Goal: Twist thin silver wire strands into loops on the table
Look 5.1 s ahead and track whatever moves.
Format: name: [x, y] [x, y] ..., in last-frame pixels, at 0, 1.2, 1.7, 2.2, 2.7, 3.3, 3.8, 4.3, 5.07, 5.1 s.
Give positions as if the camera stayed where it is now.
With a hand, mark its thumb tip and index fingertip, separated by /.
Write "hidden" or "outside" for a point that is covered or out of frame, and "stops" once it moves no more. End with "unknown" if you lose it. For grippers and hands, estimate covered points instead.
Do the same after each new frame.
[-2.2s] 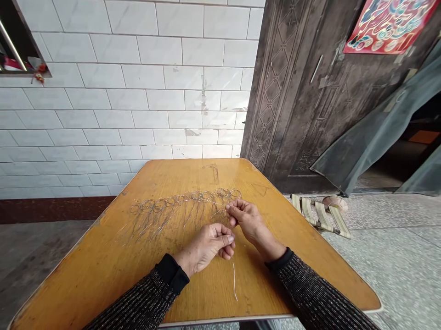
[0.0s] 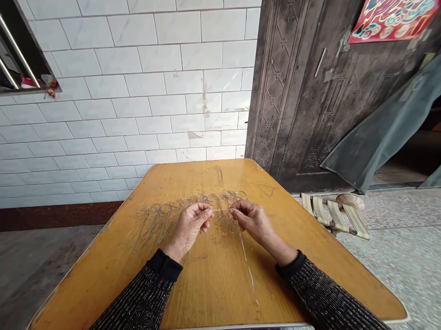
thin silver wire strand: [240, 237] [236, 192] hidden hidden hidden hidden hidden hidden hidden hidden
thin silver wire strand: hidden hidden hidden hidden hidden hidden hidden [238, 210] [232, 231] [234, 232]
right hand: [230, 209]/[234, 216] [232, 186]/[235, 193] unknown

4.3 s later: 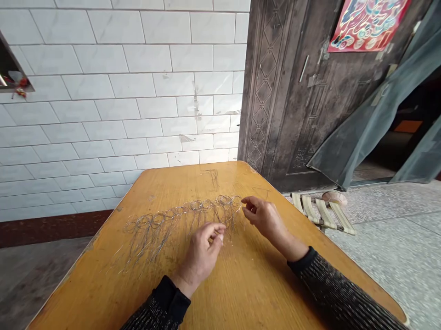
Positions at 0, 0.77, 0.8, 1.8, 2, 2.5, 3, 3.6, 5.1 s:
thin silver wire strand: [236, 216] [232, 241] [234, 243] [244, 249] [249, 247] [237, 257] [248, 248] [250, 244] [235, 237]
left hand: [220, 234]/[225, 230] [212, 222]/[217, 224] [211, 222]/[217, 223] [218, 229]/[219, 225] [215, 229]/[218, 228] [214, 236]/[220, 229] [216, 231]/[220, 232] [203, 219]/[203, 229] [210, 232]/[203, 243]
right hand: [245, 209]/[241, 205] [222, 234]/[219, 228] [223, 233]/[220, 227] [230, 217]/[229, 221] [230, 218]/[230, 222] [223, 230]/[223, 236] [233, 221]/[233, 227] [237, 220]/[237, 225] [232, 233]/[230, 238]

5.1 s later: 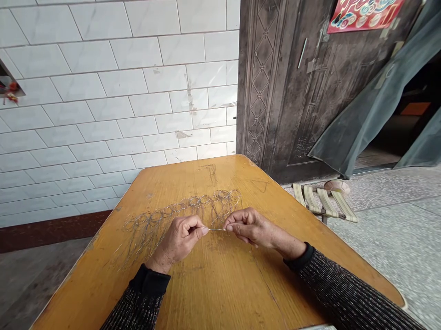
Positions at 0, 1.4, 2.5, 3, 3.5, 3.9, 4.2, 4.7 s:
thin silver wire strand: [231, 232] [238, 240] [230, 248] [229, 251] [229, 251] [227, 253] [227, 253] [222, 260]
left hand: [205, 228]/[199, 239] [211, 232]/[212, 238] [206, 223]/[209, 227] [211, 225]/[211, 232] [209, 226]/[210, 230] [207, 227]/[210, 232] stops
right hand: [227, 228]/[227, 233] [229, 229]/[229, 233] [222, 236]/[219, 233] [221, 239]/[218, 238] [222, 237]/[217, 237] [219, 238]/[216, 234] [218, 237]/[219, 230] [220, 245]/[220, 238]

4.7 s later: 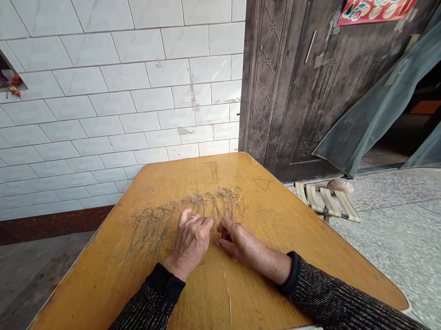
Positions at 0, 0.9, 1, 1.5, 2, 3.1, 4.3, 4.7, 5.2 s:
thin silver wire strand: [223, 257] [226, 239] [226, 233] [228, 244] [230, 241] [234, 240] [230, 236] [237, 224] [241, 239]
left hand: [207, 224]/[210, 232] [211, 223]/[216, 218] [216, 228]/[219, 229] [228, 232]/[228, 240] [231, 243]/[231, 249] [239, 248]/[235, 253] [228, 227]/[232, 236] [217, 219]/[215, 209] [211, 215]/[211, 210]
right hand: [221, 242]/[221, 235] [220, 221]/[228, 224] [222, 216]/[229, 220] [225, 213]/[227, 216] [229, 209]/[231, 213] [235, 201]/[238, 206] [234, 204]/[236, 212] [234, 210]/[233, 216] [228, 214]/[229, 222]

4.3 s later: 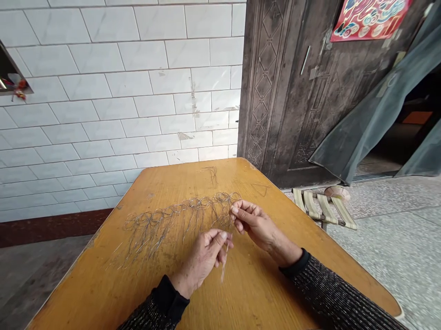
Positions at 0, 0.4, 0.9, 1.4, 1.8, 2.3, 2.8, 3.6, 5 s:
thin silver wire strand: [228, 240] [235, 229] [240, 243] [244, 241] [237, 232] [237, 232] [239, 239] [219, 246] [210, 239]
left hand: [227, 231]/[230, 241] [216, 223]/[214, 214] [210, 219]/[210, 215] [201, 217]/[205, 213] [202, 220]/[207, 218] [200, 219]/[203, 221] [186, 212]/[189, 200] [206, 213]/[207, 217] [203, 211]/[202, 218]
right hand: [232, 209]/[235, 217] [232, 215]/[231, 221] [227, 218]/[228, 227] [229, 217]/[232, 225] [228, 220]/[231, 227] [228, 219]/[228, 227] [223, 228]/[223, 230] [215, 244]/[216, 247] [213, 248]/[215, 255]

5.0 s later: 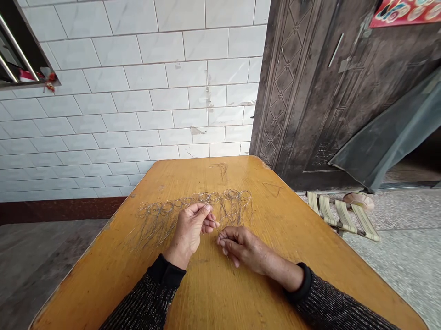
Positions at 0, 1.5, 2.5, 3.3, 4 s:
thin silver wire strand: [218, 233] [220, 230] [220, 224] [202, 212] [225, 239]
left hand: [213, 205]/[211, 212] [212, 205]/[212, 210] [204, 201]/[204, 196] [194, 194]/[193, 195] [219, 209]/[219, 213]
right hand: [221, 242]/[222, 249] [220, 233]/[226, 247] [228, 234]/[231, 244] [225, 240]/[226, 249] [223, 218]/[226, 225]

